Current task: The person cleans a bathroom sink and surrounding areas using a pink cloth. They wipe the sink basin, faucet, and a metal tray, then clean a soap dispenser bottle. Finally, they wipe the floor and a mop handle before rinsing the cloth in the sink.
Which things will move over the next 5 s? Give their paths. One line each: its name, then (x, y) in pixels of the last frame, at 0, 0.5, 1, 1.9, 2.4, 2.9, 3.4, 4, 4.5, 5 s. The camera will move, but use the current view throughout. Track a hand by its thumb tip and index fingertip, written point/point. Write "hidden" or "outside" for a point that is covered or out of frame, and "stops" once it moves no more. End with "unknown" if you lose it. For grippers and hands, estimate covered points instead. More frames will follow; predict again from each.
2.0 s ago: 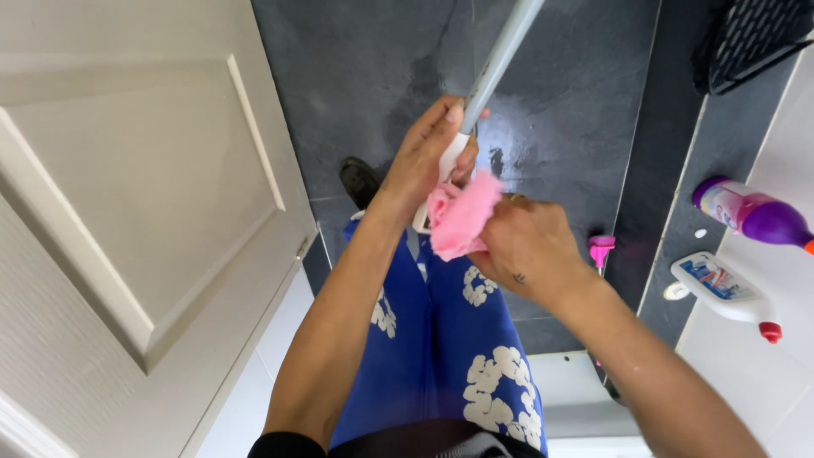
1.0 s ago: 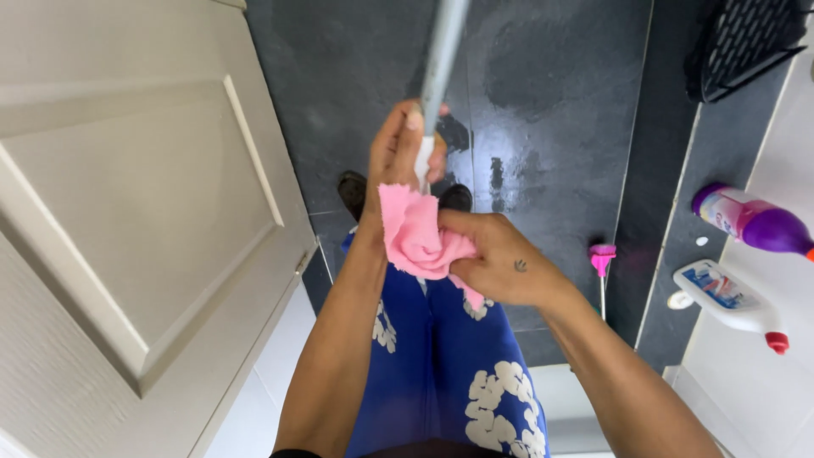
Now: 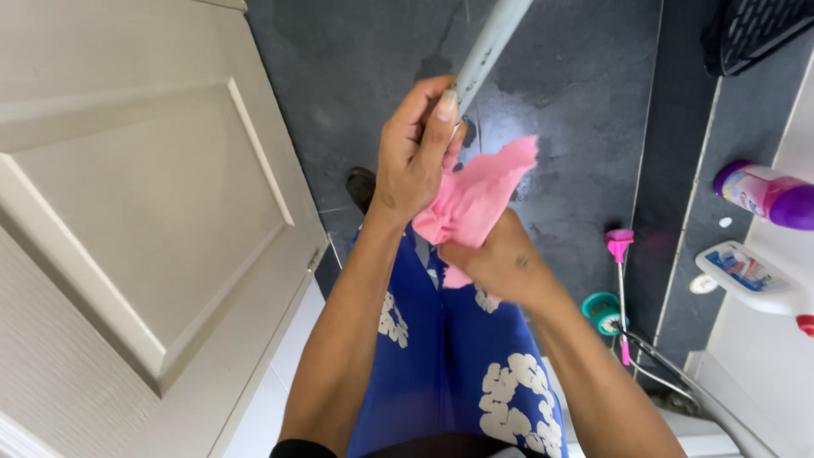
pink cloth: (473, 201) (453, 217) (460, 188) (446, 199) (510, 232) (451, 206) (456, 211) (487, 197) (419, 190) (472, 206)
gray mop handle with white end: (466, 89) (441, 84) (412, 92) (443, 91) (434, 93) (437, 93) (424, 91) (353, 114) (363, 107) (398, 113)
left hand: (442, 97)/(463, 81) (426, 90)/(448, 72) (387, 80)/(429, 70) (413, 82)/(455, 77) (418, 79)/(462, 72) (408, 80)/(464, 78) (390, 101)/(440, 87) (324, 103)/(378, 81) (335, 100)/(390, 89) (367, 104)/(419, 101)
right hand: (443, 242)/(439, 216) (465, 203)/(445, 186) (440, 234)/(442, 214) (422, 233)/(422, 191) (478, 225)/(526, 201) (430, 245)/(445, 224) (429, 236)/(427, 206) (480, 225)/(475, 183) (395, 243)/(395, 203) (464, 218)/(452, 189)

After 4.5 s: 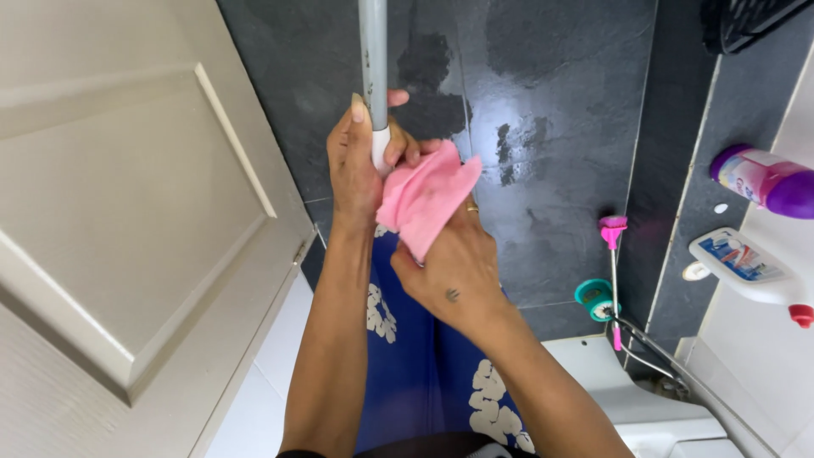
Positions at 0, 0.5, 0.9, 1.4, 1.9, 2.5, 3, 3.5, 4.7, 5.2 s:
pink cloth: (426, 195) (478, 214) (472, 243) (517, 196) (513, 173) (519, 156) (516, 189) (514, 181) (605, 165) (606, 173)
gray mop handle with white end: (376, 108) (410, 117) (429, 107) (449, 112) (444, 96) (437, 104) (458, 107) (455, 104) (468, 165) (438, 170)
left hand: (348, 99)/(404, 92) (380, 105)/(432, 105) (403, 82)/(456, 79) (430, 99)/(463, 100) (433, 108)/(472, 109) (429, 112)/(464, 115) (443, 106)/(477, 113) (441, 104)/(473, 111) (502, 177)/(480, 131) (530, 212)/(524, 188)
right hand: (398, 247)/(402, 207) (470, 226)/(458, 195) (480, 263)/(468, 226) (521, 253)/(493, 213) (488, 228)/(492, 218) (492, 184)/(491, 193) (471, 223)/(476, 213) (541, 202)/(520, 166) (699, 149)/(643, 154) (586, 203)/(621, 205)

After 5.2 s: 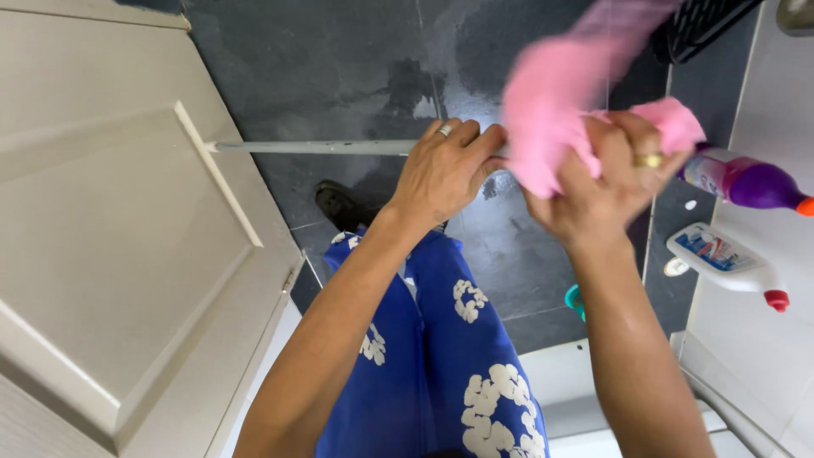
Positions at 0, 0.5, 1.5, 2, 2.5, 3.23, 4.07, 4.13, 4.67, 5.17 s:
pink cloth: (572, 108) (734, 146) outside hidden hidden hidden outside outside outside outside
gray mop handle with white end: (407, 148) (474, 155) (663, 132) (726, 20) outside outside hidden hidden hidden hidden
left hand: (508, 168)/(498, 145) (503, 169)/(487, 153) (709, 138)/(658, 123) (751, 36)/(730, 16) outside outside outside outside outside outside
right hand: (559, 144)/(597, 138) outside outside unknown

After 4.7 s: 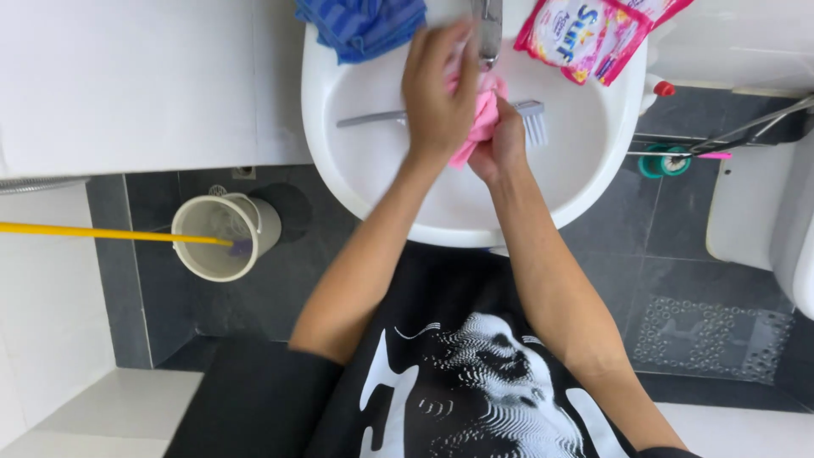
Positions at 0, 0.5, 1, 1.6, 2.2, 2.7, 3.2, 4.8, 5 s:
pink cloth: (481, 112) (458, 97) (445, 102) (424, 134) (435, 145) (425, 112) (462, 87) (462, 96) (458, 93)
pink Surf detergent sachet: (572, 33) (572, 33) (572, 33) (572, 33) (520, 122) (499, 10) stops
left hand: (480, 38)/(473, 21) (430, 65)/(441, 64) (410, 89)/(409, 68) (400, 122)/(384, 86) (423, 139)/(411, 126) (380, 79)/(398, 89) (439, 70)/(445, 67) unknown
right hand: (493, 87)/(467, 74) (470, 82)/(466, 78) (484, 71)/(477, 72) (456, 145)/(464, 113) (557, 104)/(562, 97) (541, 44)/(587, 10) (485, 66)/(470, 66) (472, 66)/(448, 62) (474, 71)/(458, 70)

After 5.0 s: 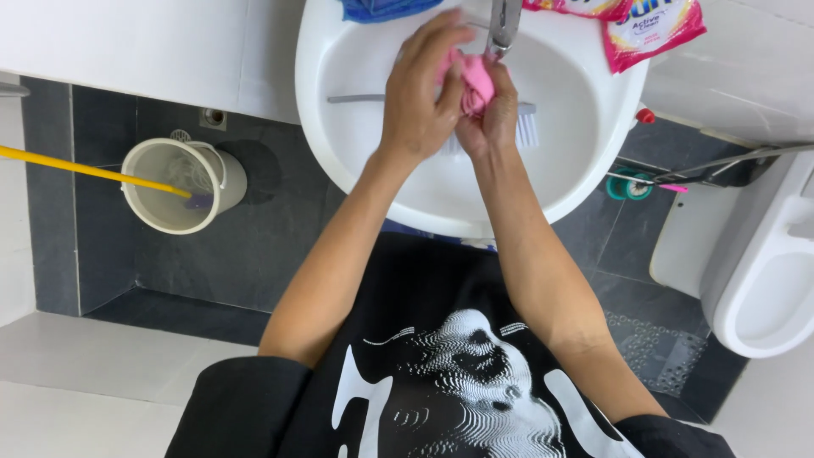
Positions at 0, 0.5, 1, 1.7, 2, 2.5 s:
pink cloth: (473, 83) (495, 84) (496, 69) (287, 174) (206, 243) (179, 219)
left hand: (458, 69)/(476, 36) (482, 61)/(476, 70) (460, 44)/(448, 25) (240, 181)/(238, 155) (197, 259)/(193, 245) (195, 248)/(181, 250)
right hand: (494, 63)/(477, 59) (468, 75)/(444, 91) (479, 53)/(452, 46) (266, 178)/(257, 171) (193, 201)/(200, 219) (186, 212)/(185, 202)

